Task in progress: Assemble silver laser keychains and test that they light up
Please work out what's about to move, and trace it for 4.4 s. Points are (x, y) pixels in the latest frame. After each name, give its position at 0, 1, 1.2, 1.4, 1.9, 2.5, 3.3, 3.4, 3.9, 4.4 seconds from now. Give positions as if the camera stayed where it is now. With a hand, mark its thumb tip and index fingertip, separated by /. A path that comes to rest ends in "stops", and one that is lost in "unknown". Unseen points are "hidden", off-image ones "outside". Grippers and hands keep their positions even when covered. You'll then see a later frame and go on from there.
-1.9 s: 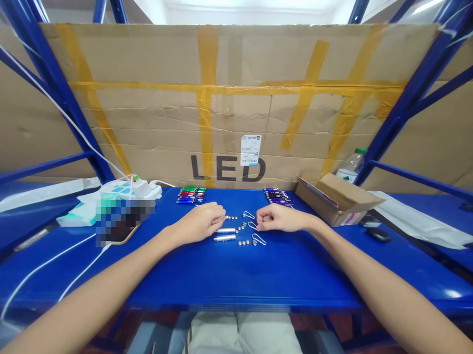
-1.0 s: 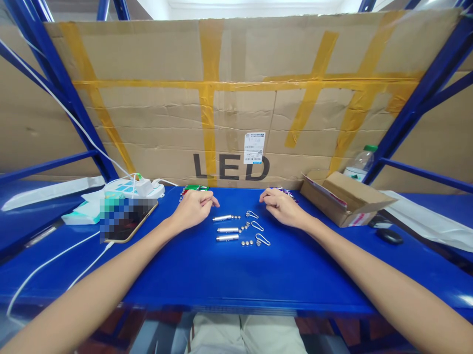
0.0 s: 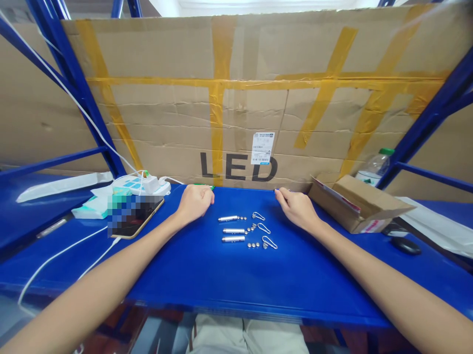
left hand: (208, 192)/(208, 207) (203, 195)/(208, 201) (204, 194)/(209, 200) (208, 185)/(217, 183) (200, 199)/(216, 195) (202, 201)/(210, 203) (206, 192)/(211, 199) (206, 193)/(213, 198) (208, 206)/(212, 212) (219, 184)/(222, 207)
right hand: (277, 193)/(279, 203) (290, 196)/(278, 190) (293, 195)/(287, 201) (292, 193)/(284, 197) (302, 196)/(288, 182) (294, 201)/(284, 201) (292, 191)/(284, 196) (292, 189)/(287, 199) (294, 198)/(285, 195) (285, 191)/(291, 207)

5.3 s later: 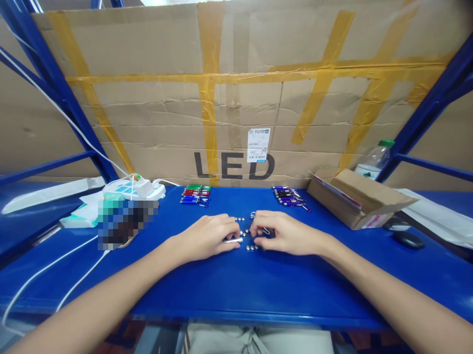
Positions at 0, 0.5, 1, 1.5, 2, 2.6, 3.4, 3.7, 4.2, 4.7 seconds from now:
silver laser barrel: (232, 241) (232, 238) (235, 228) (228, 240) (232, 235) (233, 234) (237, 226) stops
left hand: (236, 244)/(235, 239) (236, 240)/(235, 238) (241, 231)/(241, 232) (238, 243)/(235, 241) (240, 235)/(237, 234) (242, 230)/(239, 229) stops
right hand: (257, 240)/(255, 240) (251, 251)/(252, 253) (250, 252)/(254, 253) (253, 252)/(253, 250) (251, 258)/(257, 254) (255, 251)/(256, 248) (263, 252)/(258, 249) (264, 251)/(262, 245) (262, 249)/(262, 247) (259, 252)/(263, 249)

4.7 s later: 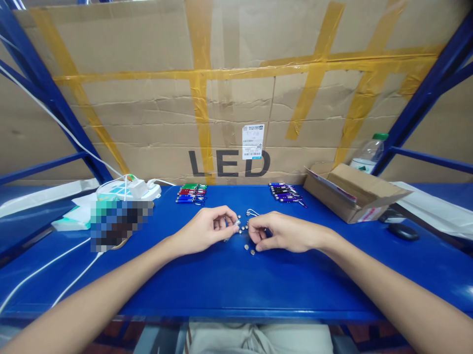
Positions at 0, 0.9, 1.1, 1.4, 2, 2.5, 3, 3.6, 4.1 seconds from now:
silver laser barrel: (234, 227) (232, 230) (232, 231) (231, 233) (230, 235) (230, 235) (230, 237) (236, 237) (241, 239)
left hand: (241, 228)/(237, 225) (240, 231)/(234, 226) (239, 234)/(234, 227) (237, 236)/(232, 229) (234, 242)/(232, 231) (236, 244)/(230, 234) (236, 243)/(230, 235) (240, 244)/(237, 235) (247, 246)/(242, 238)
right hand: (255, 250)/(259, 245) (252, 251)/(250, 246) (252, 250)/(250, 247) (247, 252)/(246, 246) (251, 246)/(247, 239) (254, 245)/(249, 237) (253, 245)/(248, 238) (254, 233)/(248, 225) (246, 235)/(238, 220)

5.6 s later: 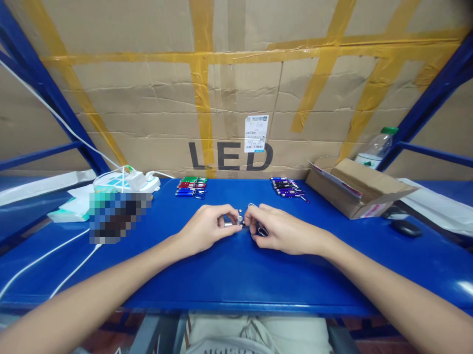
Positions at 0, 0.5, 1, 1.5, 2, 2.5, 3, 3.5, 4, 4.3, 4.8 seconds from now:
right hand: (259, 237)/(251, 230) (248, 225)/(246, 220) (263, 236)/(257, 230) (266, 239)/(256, 234) (250, 227)/(249, 221) (247, 224)/(243, 217) (251, 223)/(241, 221) (255, 217)/(243, 217) (270, 240)/(269, 242) (267, 237)/(262, 237) (254, 217)/(251, 220)

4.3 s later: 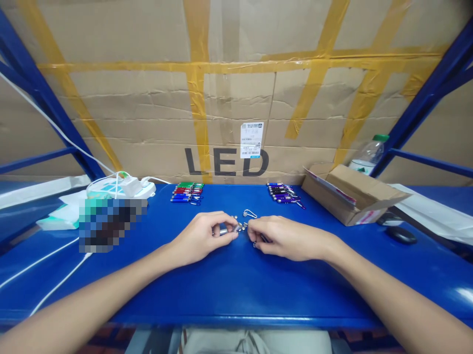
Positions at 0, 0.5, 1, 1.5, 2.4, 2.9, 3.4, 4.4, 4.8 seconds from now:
silver laser barrel: (234, 229) (234, 231) (233, 229) (236, 228) (232, 229) (231, 226) (228, 227) stops
right hand: (262, 245)/(257, 245) (248, 225)/(245, 227) (244, 225)/(247, 230) (239, 230)/(246, 227) (234, 225)/(245, 231) (235, 224)/(245, 225) (242, 223)/(245, 229) (238, 220)/(242, 225) (242, 222)/(242, 228)

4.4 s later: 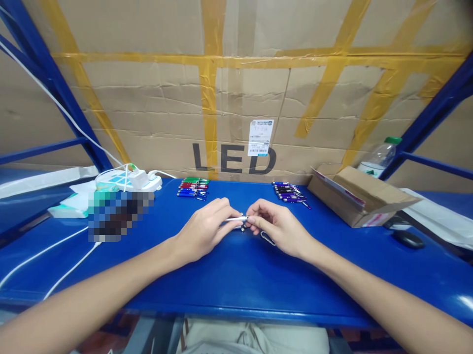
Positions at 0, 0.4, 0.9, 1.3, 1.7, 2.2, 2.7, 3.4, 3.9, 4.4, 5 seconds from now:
silver laser barrel: (234, 219) (235, 219) (238, 222) (242, 224) (243, 226) (240, 219) (233, 218) (234, 220) (241, 222) (244, 224) (235, 218)
right hand: (246, 216)/(249, 221) (250, 219)/(250, 225) (248, 221)/(251, 227) (242, 226)/(249, 229) (247, 229)/(252, 228) (244, 218)/(249, 217) (247, 216)/(249, 221) (250, 223)/(246, 226) (244, 225)/(250, 227) (247, 226)/(254, 224) (251, 219)/(249, 222)

